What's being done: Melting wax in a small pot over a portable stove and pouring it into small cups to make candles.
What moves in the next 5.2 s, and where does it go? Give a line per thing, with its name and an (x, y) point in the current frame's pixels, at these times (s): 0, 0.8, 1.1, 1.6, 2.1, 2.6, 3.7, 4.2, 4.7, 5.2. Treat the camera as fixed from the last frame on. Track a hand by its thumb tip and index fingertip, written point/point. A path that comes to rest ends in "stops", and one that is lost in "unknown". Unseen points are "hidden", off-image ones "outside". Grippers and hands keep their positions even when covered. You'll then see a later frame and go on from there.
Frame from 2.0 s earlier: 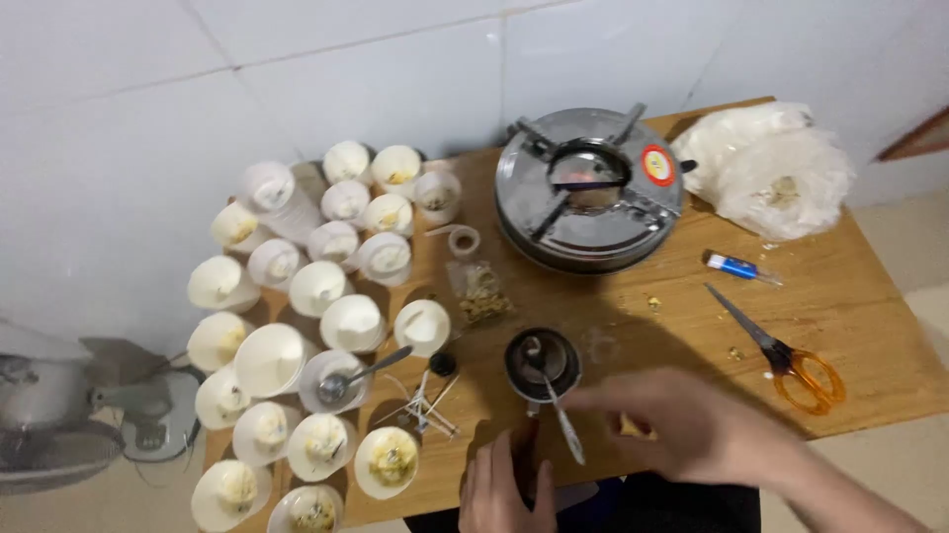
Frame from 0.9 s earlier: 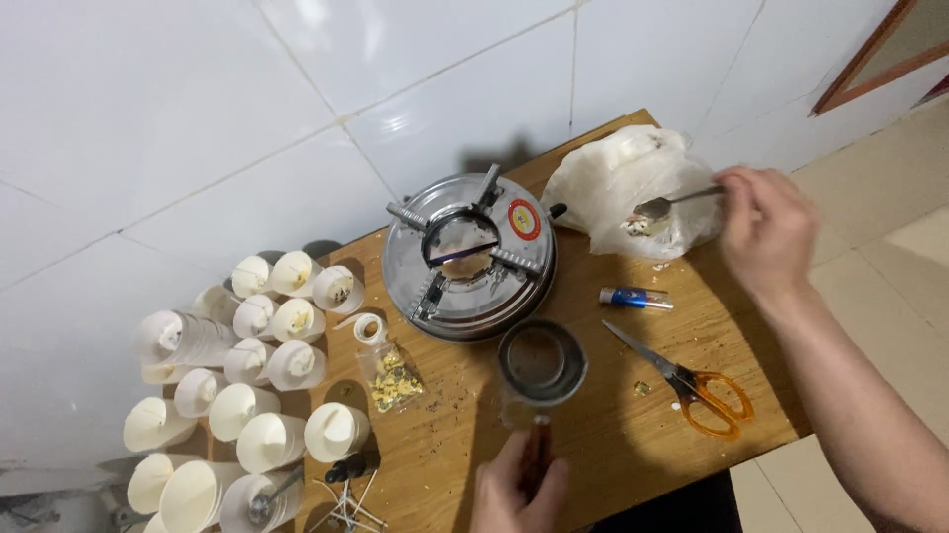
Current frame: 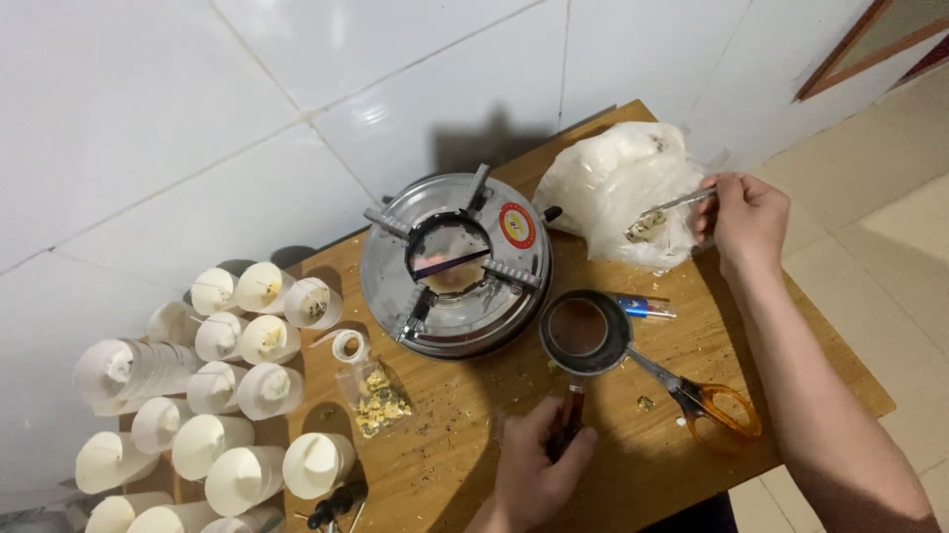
small metal pot with wooden handle: (584, 338) (582, 334) (579, 332) (578, 332) (582, 335) (579, 336) (532, 392) (494, 412) (458, 429) (424, 446)
metal spoon: (676, 203) (683, 202) (683, 201) (690, 207) (656, 253) (599, 311) outside stops
dropper with black cap: (323, 512) (323, 512) (323, 512) (323, 512) (323, 512) (323, 512) (323, 512) (323, 512) (309, 513) (414, 437)
spoonful of white wax flakes: hidden (644, 216) (645, 217) (655, 218) (635, 272) (575, 336) hidden hidden hidden hidden
left hand: (591, 429)/(567, 444) (590, 426)/(569, 442) (589, 425)/(567, 442) (594, 420)/(567, 442) (586, 419)/(570, 440) (585, 418)/(570, 440) (553, 494)/(552, 498) unknown
right hand: (725, 177)/(702, 188) (745, 170)/(721, 187) (751, 169)/(727, 183) (765, 163)/(741, 183) (725, 182)/(708, 206) (683, 279)/(660, 291) (771, 198)/(766, 223) outside (308, 532)/(297, 513) (415, 449)/(408, 431)

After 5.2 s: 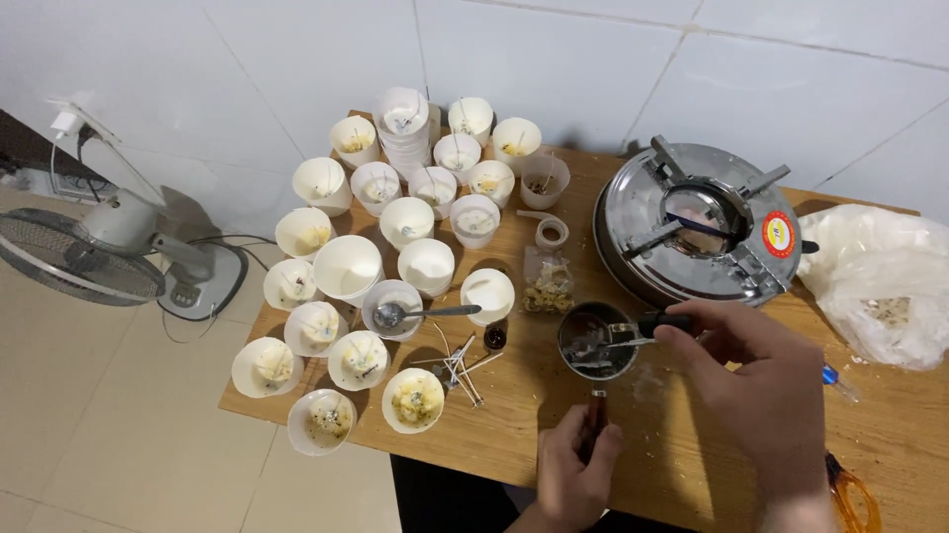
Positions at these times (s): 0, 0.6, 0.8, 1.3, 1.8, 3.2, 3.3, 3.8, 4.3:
small metal pot with wooden handle: (598, 346) (594, 346) (592, 345) (592, 343) hidden (812, 190) (831, 183) (818, 143) (780, 129)
metal spoon: (626, 345) (626, 345) (626, 345) (626, 345) (626, 345) outside outside outside (893, 113)
dropper with black cap: (649, 326) (639, 327) (637, 327) (634, 322) (509, 321) (484, 331) stops
left hand: (616, 424)/(607, 444) (612, 423)/(603, 443) (611, 422)/(596, 445) (610, 422)/(592, 445) (608, 427)/(602, 442) (735, 257)/(737, 258) (742, 241)/(744, 251) (730, 204)/(740, 213) (728, 182)/(714, 214)
right hand: (664, 333)/(669, 315) (652, 334)/(655, 318) (652, 334)/(655, 318) (643, 327)/(649, 311) (512, 329)/(518, 308) outside/(945, 173) outside outside/(943, 160) (879, 138)/(843, 152)

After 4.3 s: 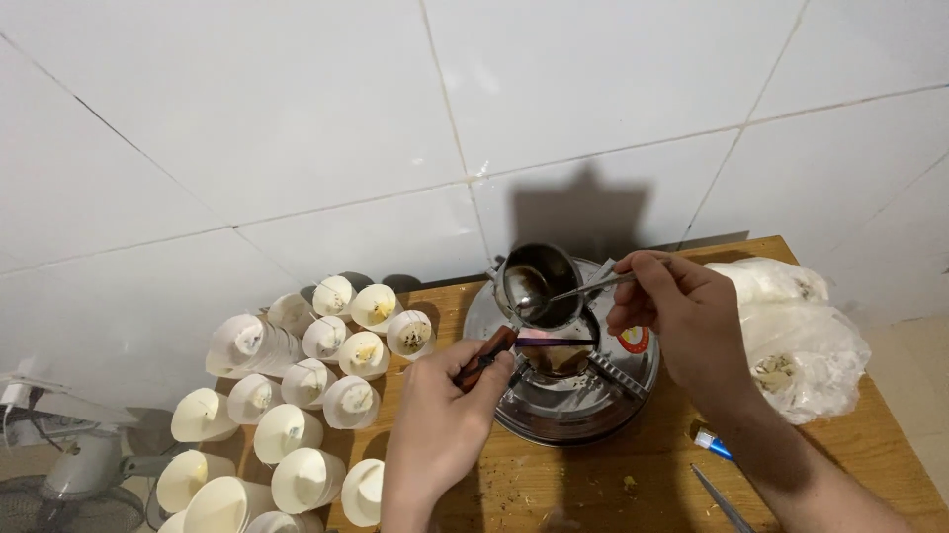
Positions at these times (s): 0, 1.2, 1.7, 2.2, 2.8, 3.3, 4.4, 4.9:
metal spoon: (580, 290) (609, 288) (584, 309) (577, 308) (590, 292) (576, 313) (591, 297) (583, 330)
left hand: (507, 356)/(509, 389) (509, 349)/(459, 414) (505, 351)/(457, 414) (503, 350)/(459, 414) (501, 352)/(452, 416) (500, 353)/(458, 419) (502, 355)/(451, 417) (499, 356)/(450, 420)
right hand: (638, 258)/(618, 276) (674, 315)/(656, 328) (643, 322)/(623, 332) (646, 324)/(628, 335) (650, 310)/(638, 325) (637, 334)/(626, 342) (653, 312)/(633, 321) (650, 329)/(629, 341)

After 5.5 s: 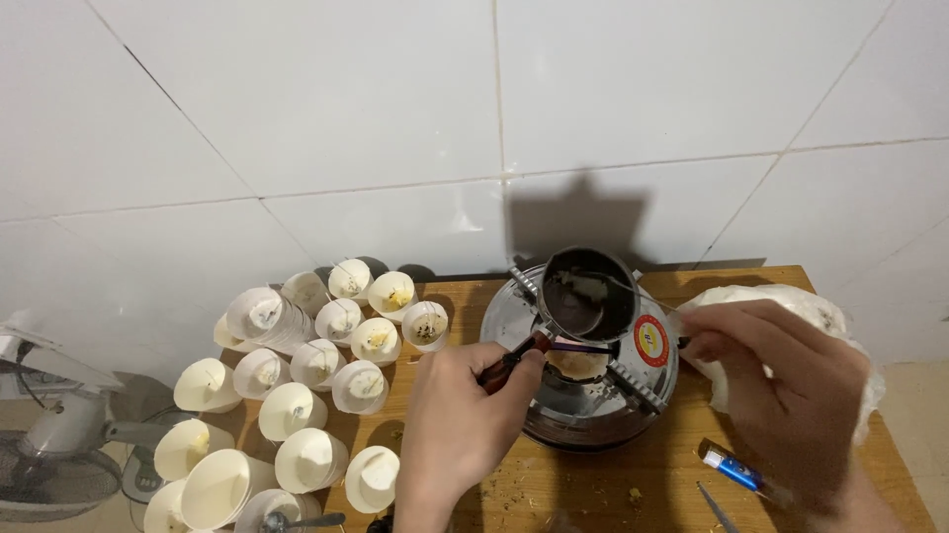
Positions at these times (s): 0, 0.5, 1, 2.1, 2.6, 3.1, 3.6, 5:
metal spoon: (642, 296) (634, 299) (634, 329) (638, 326) (640, 338) (650, 301) (642, 317) (635, 315)
right hand: (724, 328)/(685, 325) (697, 327)/(672, 326) (707, 337)/(683, 339) (725, 334)/(693, 348) (720, 337)/(702, 353) (744, 320)/(710, 334) (748, 343)/(707, 351) (714, 340)/(692, 353)

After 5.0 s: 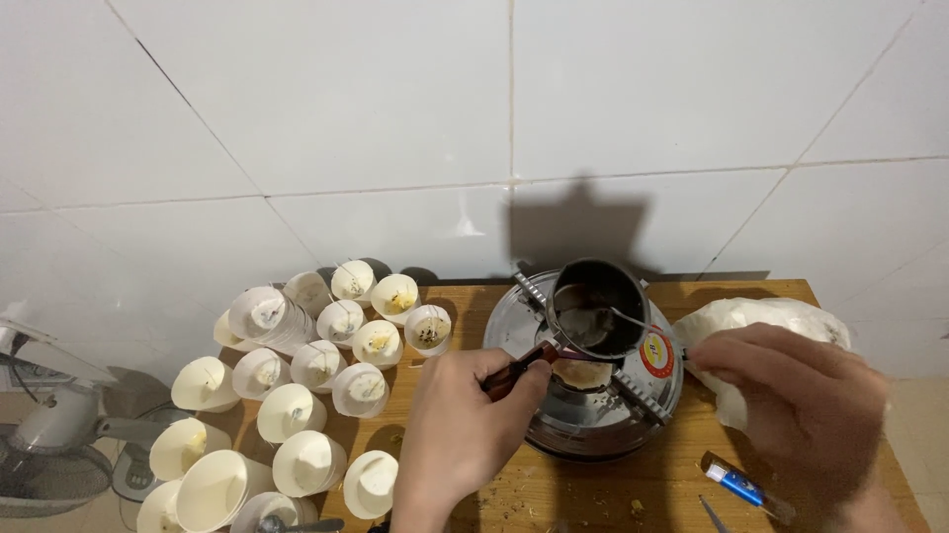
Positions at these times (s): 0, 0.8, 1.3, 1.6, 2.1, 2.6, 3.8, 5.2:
metal spoon: (645, 326) (662, 344) (631, 343) (638, 319) (644, 341) (654, 354) (652, 331) (642, 340)
right hand: (725, 354)/(702, 366) (751, 360)/(715, 374) (703, 365)/(677, 373) (706, 354)/(687, 359) (733, 358)/(697, 368) (743, 354)/(712, 375) (730, 354)/(708, 367) (734, 360)/(695, 376)

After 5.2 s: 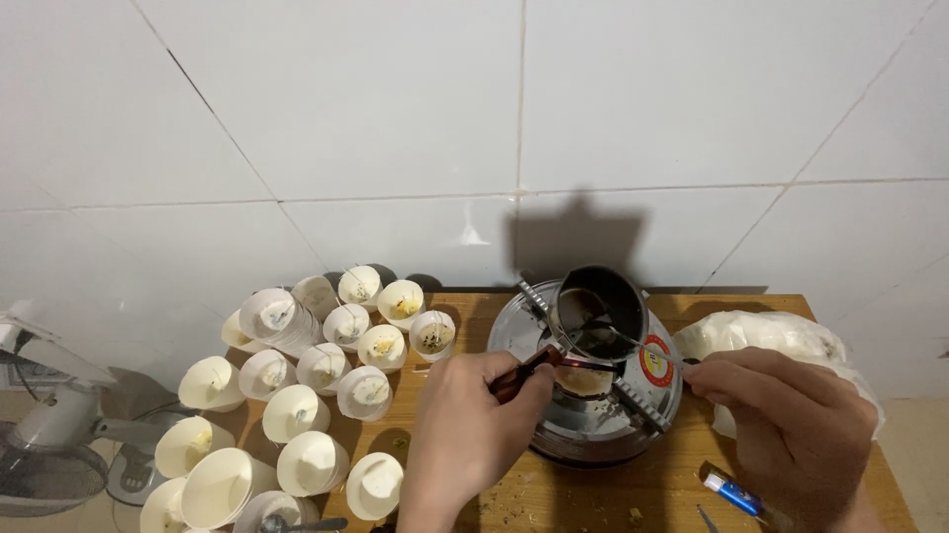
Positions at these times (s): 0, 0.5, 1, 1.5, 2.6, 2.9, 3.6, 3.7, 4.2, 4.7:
metal spoon: (644, 346) (640, 349) (637, 341) (633, 339) (646, 331) (647, 365) (640, 356) (651, 361) (629, 340) (653, 331)
left hand: (549, 371)/(494, 419) (554, 374)/(512, 428) (561, 378)/(516, 429) (557, 377)/(510, 426) (555, 377)/(507, 424) (554, 374)/(509, 428) stops
right hand: (732, 366)/(695, 381) (704, 371)/(685, 374) (691, 371)/(676, 370) (684, 376)/(672, 368) (724, 358)/(687, 363) (723, 373)/(695, 385) (710, 373)/(685, 385) (722, 374)/(702, 399) (697, 369)/(675, 377) (714, 359)/(693, 373)

